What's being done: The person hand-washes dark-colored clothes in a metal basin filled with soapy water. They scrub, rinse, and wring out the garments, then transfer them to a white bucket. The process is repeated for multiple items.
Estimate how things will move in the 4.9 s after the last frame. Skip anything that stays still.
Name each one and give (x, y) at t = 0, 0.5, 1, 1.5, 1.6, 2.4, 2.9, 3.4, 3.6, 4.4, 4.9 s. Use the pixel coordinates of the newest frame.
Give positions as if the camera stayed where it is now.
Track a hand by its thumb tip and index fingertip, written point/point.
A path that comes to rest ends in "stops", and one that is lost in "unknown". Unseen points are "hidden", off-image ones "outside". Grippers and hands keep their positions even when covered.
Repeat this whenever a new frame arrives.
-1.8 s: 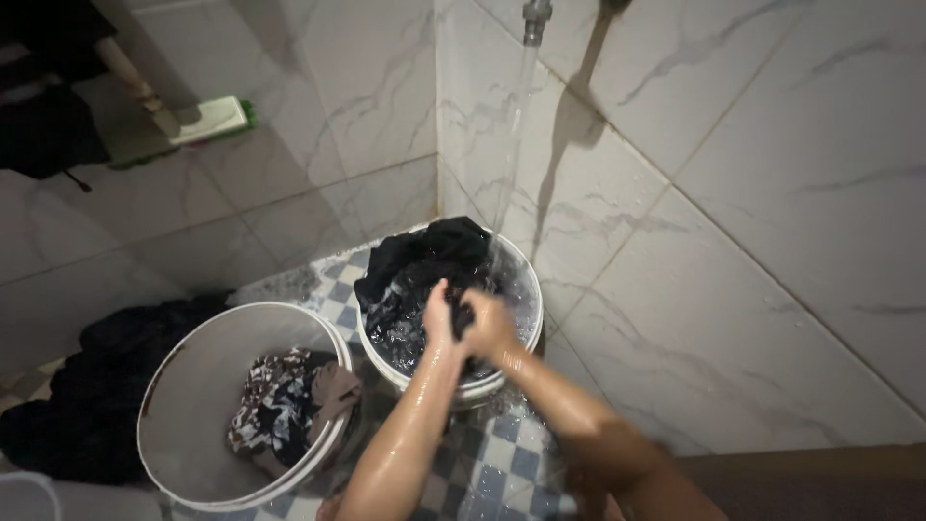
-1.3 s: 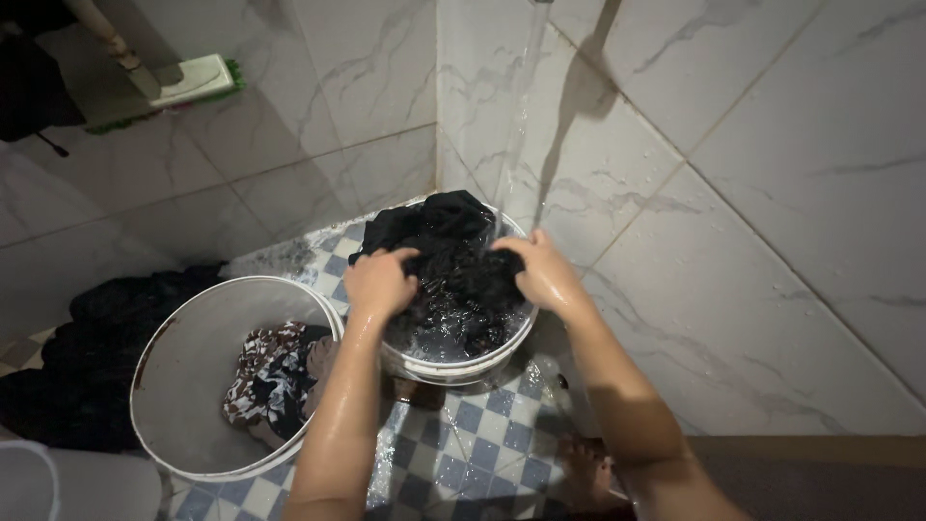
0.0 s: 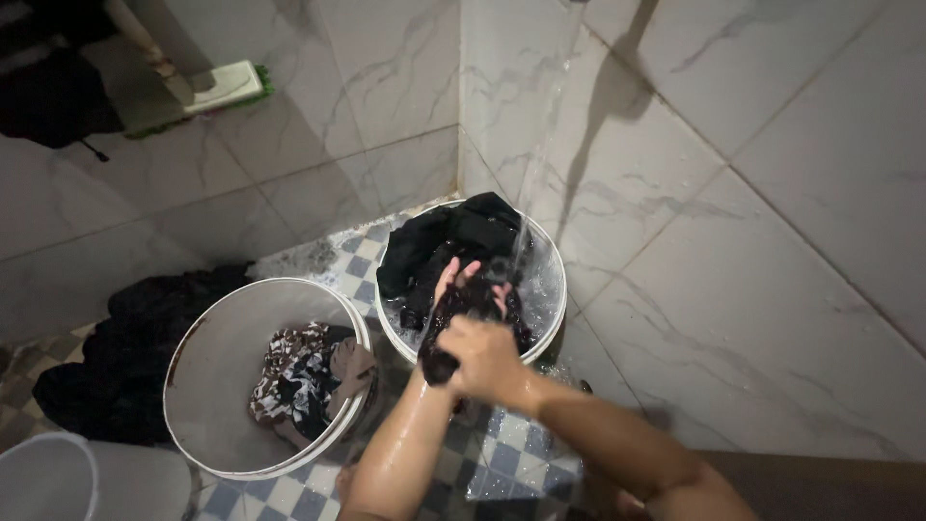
small black garment: (460, 318) (497, 301) (490, 294) (504, 305) (506, 300) (476, 283) (495, 271) (507, 286) (473, 276) (308, 333) (308, 333)
dark purple-black garment: hidden hidden hidden hidden hidden hidden hidden hidden hidden (445, 281) (535, 274)
left hand: (461, 262)/(484, 267) (466, 275)/(481, 276) (464, 318)/(474, 279) (495, 291)/(490, 287) (490, 311)/(488, 290) (443, 265)/(490, 265) (462, 279)/(477, 251) (535, 315)/(511, 279) (492, 303)/(474, 274) (431, 324)/(424, 274) (514, 285)/(499, 270)
right hand: (445, 341)/(448, 326) (477, 288)/(484, 285) (529, 293)/(519, 264) (507, 303)/(499, 275) (523, 310)/(507, 278) (468, 291)/(477, 265) (539, 225)/(511, 217) (511, 261)/(496, 244) (496, 266)/(488, 237) (467, 273)/(473, 275) (590, 285)/(621, 280)

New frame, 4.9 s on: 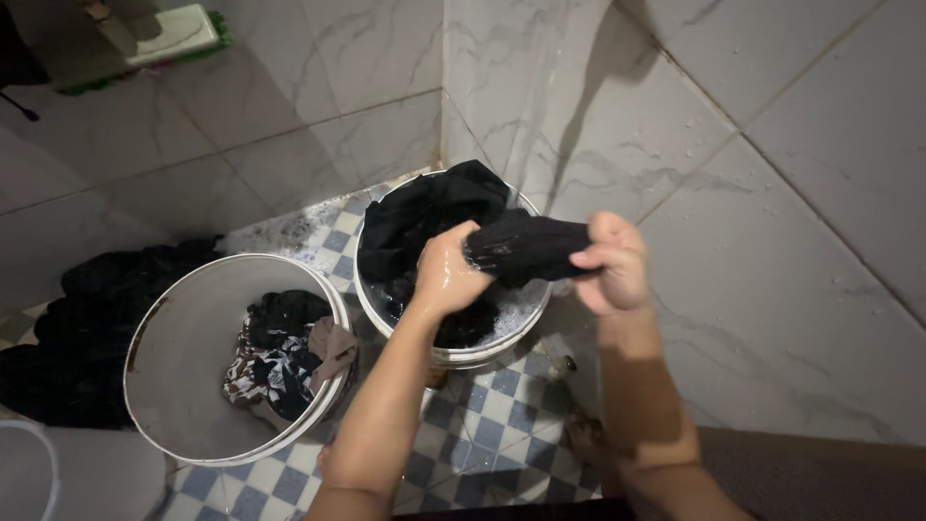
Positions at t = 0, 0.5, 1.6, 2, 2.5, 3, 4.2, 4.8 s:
dark purple-black garment: (524, 249) (462, 275) (486, 249) (497, 229) (462, 256) (486, 260) (463, 294) (478, 277)
left hand: (502, 260)/(487, 244) (438, 322)/(448, 261) (478, 266)/(475, 249) (452, 237)/(420, 218) (449, 243)/(460, 243) (450, 248)/(489, 232) (433, 324)/(454, 277) (462, 275)/(465, 263)
right hand: (582, 260)/(613, 256) (505, 320)/(470, 271) (489, 290)/(484, 242) (525, 219)/(534, 185) (443, 251)/(453, 263) (498, 269)/(488, 249) (495, 295)/(468, 266) (497, 307)/(475, 257)

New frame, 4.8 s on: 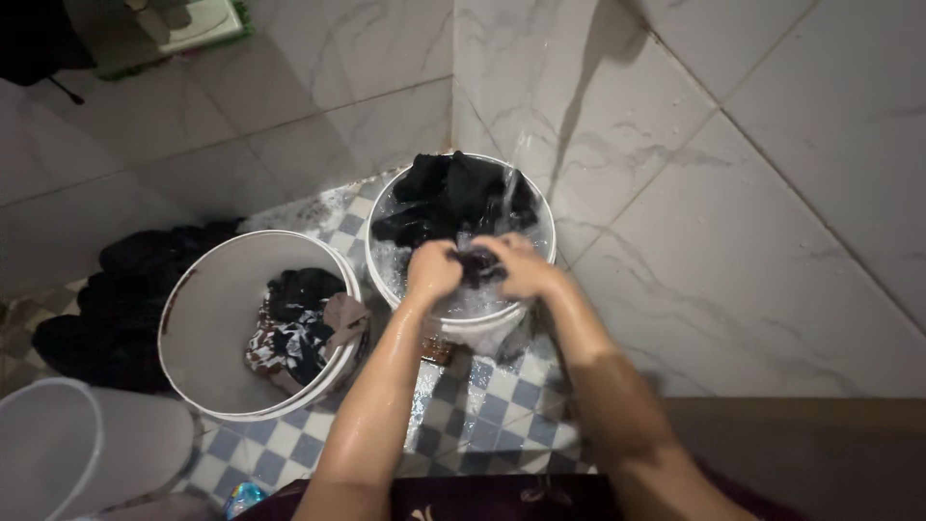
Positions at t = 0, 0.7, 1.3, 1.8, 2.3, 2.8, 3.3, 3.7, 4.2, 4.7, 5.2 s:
dark purple-black garment: (475, 265) (428, 260) (482, 271) (484, 246) (454, 271) (464, 299) (488, 259) (442, 268) (497, 260) (466, 217) (479, 257)
left hand: (458, 263)/(462, 252) (411, 204)/(426, 196) (477, 232)/(463, 245) (463, 225)/(454, 199) (435, 314)/(443, 244) (430, 310)/(436, 282) (407, 238)/(405, 248) (429, 223)/(455, 227) (481, 218)/(467, 230) (429, 199)/(429, 168) (413, 261)/(408, 227)
right hand: (493, 294)/(472, 246) (422, 303)/(399, 283) (513, 207)/(498, 218) (510, 215)/(501, 214) (486, 285)/(466, 265) (471, 271)/(464, 245) (502, 233)/(498, 212) (409, 306)/(414, 277) (505, 231)/(497, 235) (497, 216)/(497, 201) (547, 205)/(543, 169)

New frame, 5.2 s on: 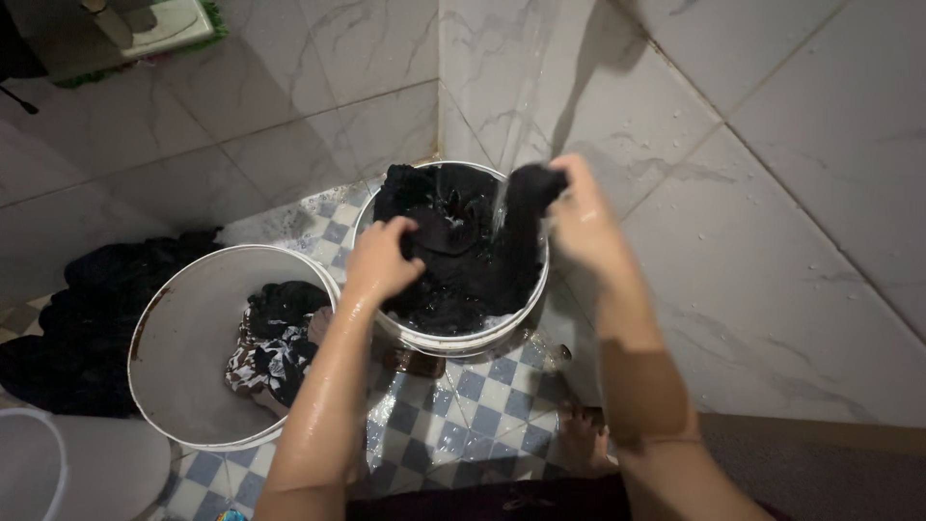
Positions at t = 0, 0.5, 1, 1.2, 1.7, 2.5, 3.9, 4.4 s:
dark purple-black garment: (485, 260) (463, 314) (470, 271) (499, 257) (465, 250) (443, 283) (501, 234) (459, 223)
left hand: (415, 264)/(410, 230) (437, 328)/(439, 304) (448, 273)/(447, 248) (446, 250)/(439, 237) (434, 188)/(423, 214) (461, 318)/(454, 280) (477, 298)/(432, 215) (419, 204)/(434, 188)
right hand: (556, 208)/(552, 170) (480, 311)/(465, 269) (485, 251)/(499, 227) (522, 222)/(534, 207) (482, 281)/(482, 230) (488, 310)/(465, 268) (511, 207)/(508, 190) (517, 246)/(516, 204)

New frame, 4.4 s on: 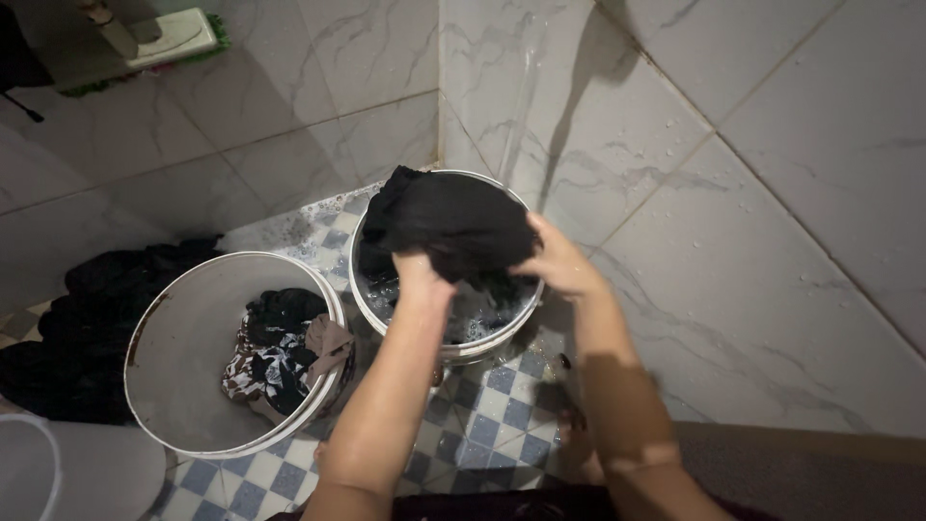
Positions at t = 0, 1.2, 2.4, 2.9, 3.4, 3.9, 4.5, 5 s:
dark purple-black garment: (460, 229) (399, 297) (280, 360) stops
large black garment: (386, 210) (386, 210) (386, 210) (386, 210) (386, 210) (451, 242) (439, 255) (499, 233)
left hand: (421, 210)/(436, 195) (369, 351)/(370, 334) (428, 296)/(429, 253) (572, 75)/(550, 7) (484, 99)/(501, 90) (444, 310)/(443, 297) (472, 284)/(463, 275) (447, 217)/(449, 220)
right hand: (517, 252)/(515, 210) (372, 239)/(373, 222) (478, 277)/(466, 250) (607, 2)/outside (470, 65)/outside (486, 274)/(480, 252) (441, 280)/(444, 264) (524, 209)/(540, 212)

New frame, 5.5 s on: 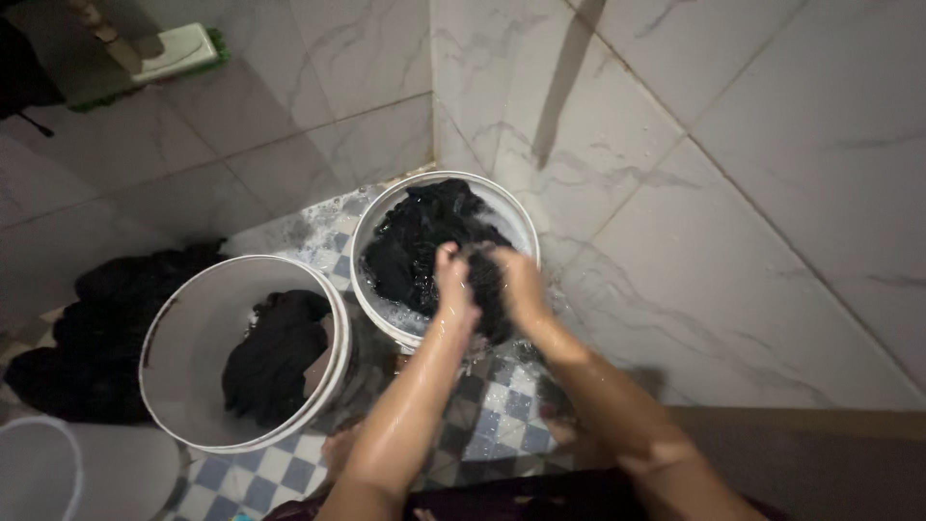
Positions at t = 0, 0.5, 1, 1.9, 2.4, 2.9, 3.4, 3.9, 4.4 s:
large black garment: (456, 260) (452, 271) (454, 241) (443, 250) (447, 235) (448, 259) (453, 247) (456, 257) (426, 251)
left hand: (467, 252)/(465, 246) (493, 297)/(490, 276) (397, 243)/(394, 213) (444, 288)/(442, 273) (465, 244)/(458, 227) (444, 244)/(460, 244) (374, 213)/(365, 222) (459, 324)/(450, 249) (454, 313)/(452, 275)
right hand: (488, 260)/(478, 256) (489, 224)/(480, 209) (498, 220)/(490, 206) (486, 289)/(470, 255) (474, 235)/(467, 203) (454, 272)/(462, 254) (513, 224)/(528, 187) (483, 321)/(453, 255) (460, 285)/(446, 253)

